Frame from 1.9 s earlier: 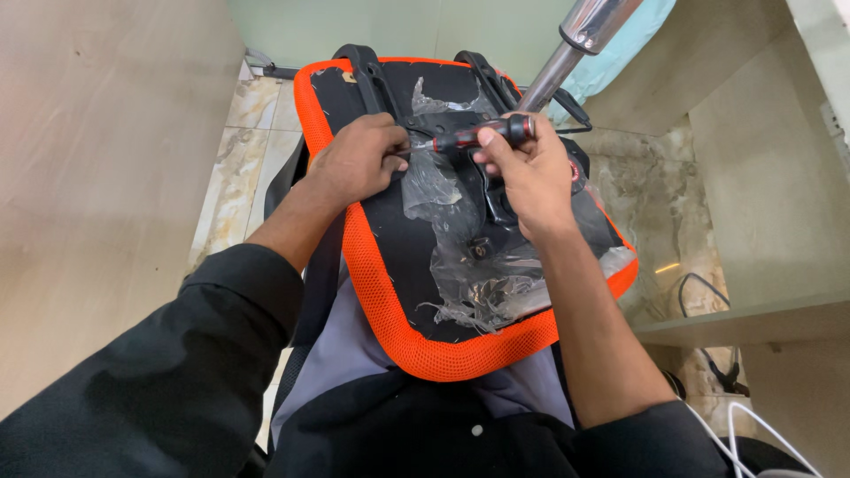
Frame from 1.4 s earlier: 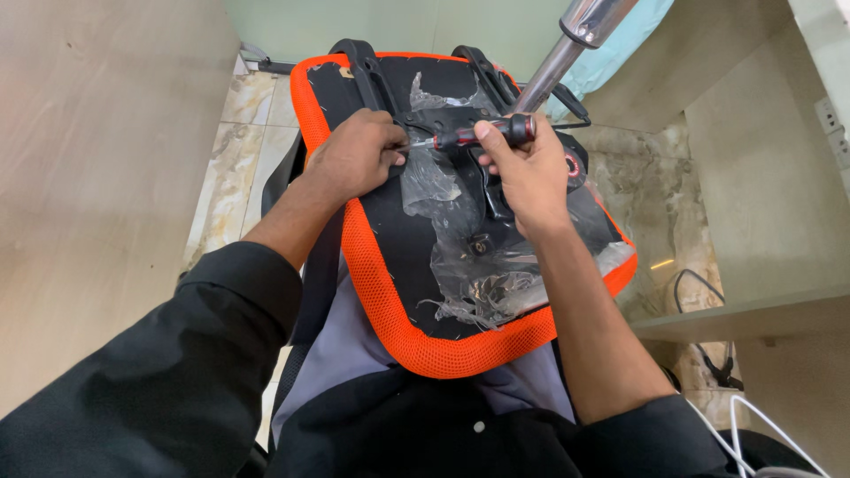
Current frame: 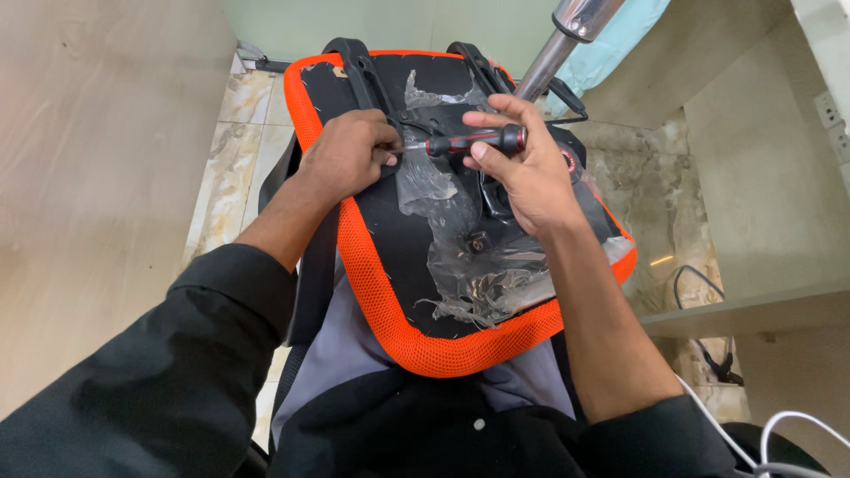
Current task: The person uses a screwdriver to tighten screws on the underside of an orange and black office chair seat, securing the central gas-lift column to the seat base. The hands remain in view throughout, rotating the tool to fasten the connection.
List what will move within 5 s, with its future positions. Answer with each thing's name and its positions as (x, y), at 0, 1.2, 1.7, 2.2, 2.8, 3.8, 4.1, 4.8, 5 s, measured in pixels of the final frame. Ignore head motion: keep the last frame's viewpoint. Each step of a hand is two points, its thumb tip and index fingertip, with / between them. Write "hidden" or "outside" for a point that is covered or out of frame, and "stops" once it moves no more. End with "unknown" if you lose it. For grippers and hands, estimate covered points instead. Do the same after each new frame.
right hand: (479, 146)/(492, 104) (480, 126)/(490, 125) (491, 133)/(500, 117) (499, 125)/(500, 126) (494, 124)/(493, 121) (478, 134)/(487, 107) (481, 124)/(492, 115) (472, 133)/(491, 97) (479, 120)/(488, 108)

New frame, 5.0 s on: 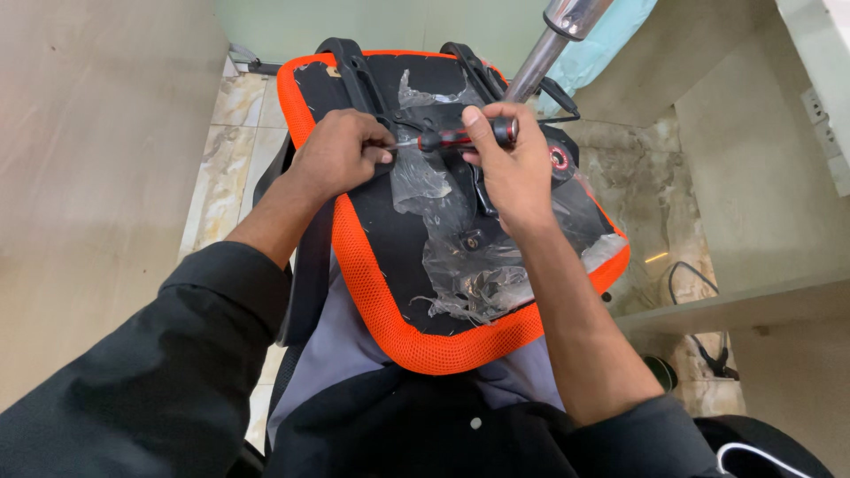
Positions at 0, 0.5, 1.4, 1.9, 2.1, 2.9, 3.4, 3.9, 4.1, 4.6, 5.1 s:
black and red screwdriver: (450, 138) (452, 136) (450, 139) (449, 141) (443, 143) (432, 147) (434, 142) (435, 152) (437, 145) (433, 147) (432, 154)
left hand: (386, 157)/(392, 142) (388, 157)/(387, 145) (388, 155)/(383, 147) (381, 155)/(383, 147) (378, 157)/(374, 148) (375, 165)/(369, 151) (377, 163)/(365, 151) (374, 163)/(364, 150) (375, 164)/(366, 147) (371, 161)/(362, 147) (370, 162)/(360, 152)
right hand: (473, 120)/(482, 108) (465, 129)/(478, 104) (471, 135)/(485, 100) (467, 139)/(475, 101) (463, 139)/(473, 120) (459, 143)/(472, 126) (454, 145)/(471, 120) (452, 162)/(464, 125) (455, 147)/(466, 106) (460, 144)/(471, 131) (462, 153)/(467, 149)

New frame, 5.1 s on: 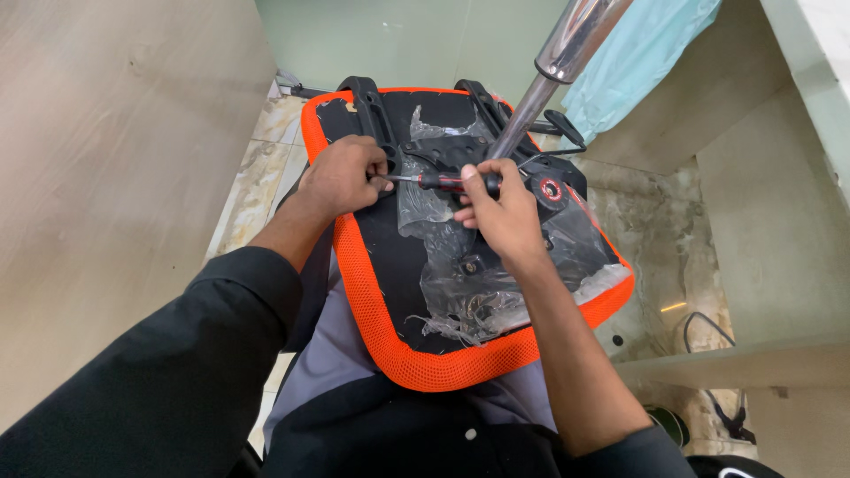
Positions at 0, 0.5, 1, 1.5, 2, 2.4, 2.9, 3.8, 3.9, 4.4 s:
right hand: (469, 180)/(476, 176) (456, 178)/(470, 147) (468, 180)/(463, 152) (466, 191)/(466, 150) (471, 185)/(468, 147) (470, 180)/(471, 154) (466, 194)/(470, 166) (466, 179)/(471, 154) (468, 181)/(471, 145) (468, 190)/(467, 148)

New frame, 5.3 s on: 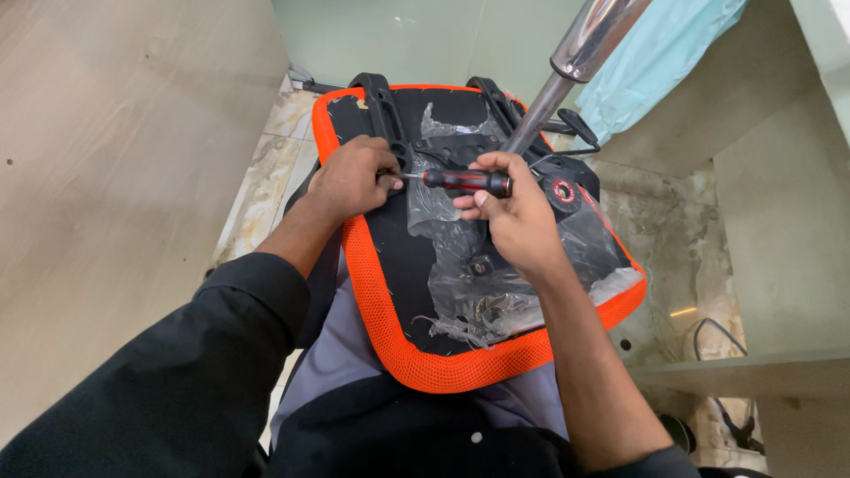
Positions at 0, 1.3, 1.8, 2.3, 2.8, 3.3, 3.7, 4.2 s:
right hand: (473, 187)/(477, 158) (484, 176)/(494, 147) (481, 179)/(487, 146) (495, 174)/(501, 157) (494, 171)/(494, 166) (499, 170)/(494, 171) (498, 177)/(498, 161) (493, 198)/(494, 163)

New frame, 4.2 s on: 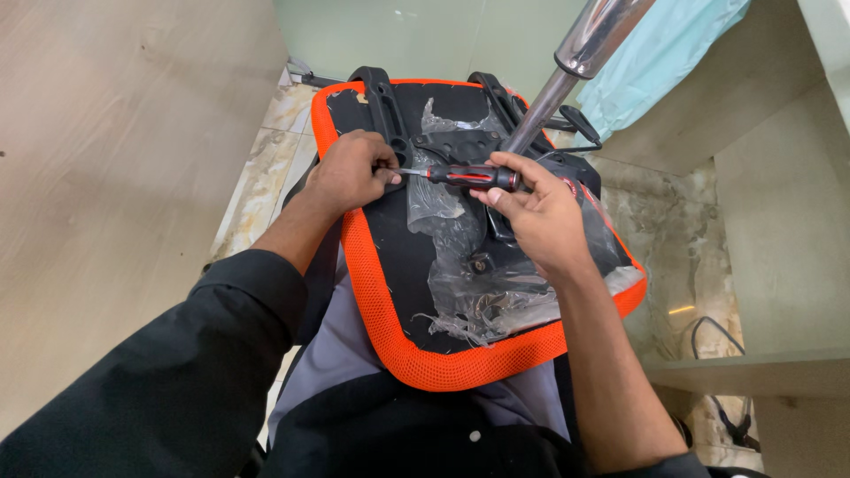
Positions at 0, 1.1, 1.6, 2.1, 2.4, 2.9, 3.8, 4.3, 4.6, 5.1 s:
left hand: (395, 179)/(392, 170) (399, 183)/(391, 172) (398, 183)/(388, 172) (395, 182)/(387, 168) (398, 180)/(390, 165) (396, 181)/(384, 170) (398, 186)/(380, 171) (391, 185)/(371, 175) (391, 181)/(372, 171) (390, 182)/(378, 170)
right hand: (493, 195)/(495, 160) (492, 169)/(489, 158) (487, 165)/(482, 166) (488, 167)/(487, 161) (479, 172)/(490, 153) (488, 166)/(484, 169) (460, 184)/(473, 145) (458, 188)/(471, 135) (462, 167)/(481, 144) (450, 192)/(472, 154)

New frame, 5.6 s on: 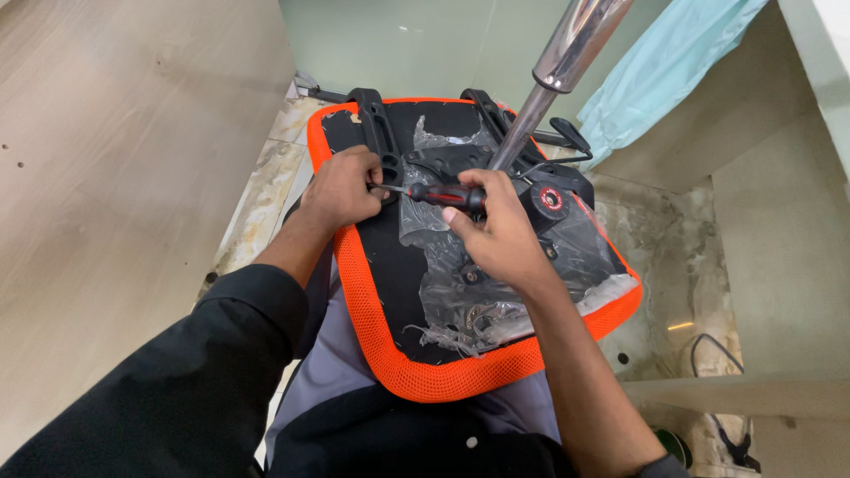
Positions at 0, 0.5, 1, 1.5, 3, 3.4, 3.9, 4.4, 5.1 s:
right hand: (445, 209)/(460, 174) (451, 219)/(451, 177) (448, 204)/(447, 175) (456, 200)/(455, 173) (464, 191)/(463, 191) (459, 202)/(459, 181) (457, 198)/(457, 173) (463, 194)/(467, 177) (456, 208)/(457, 185)

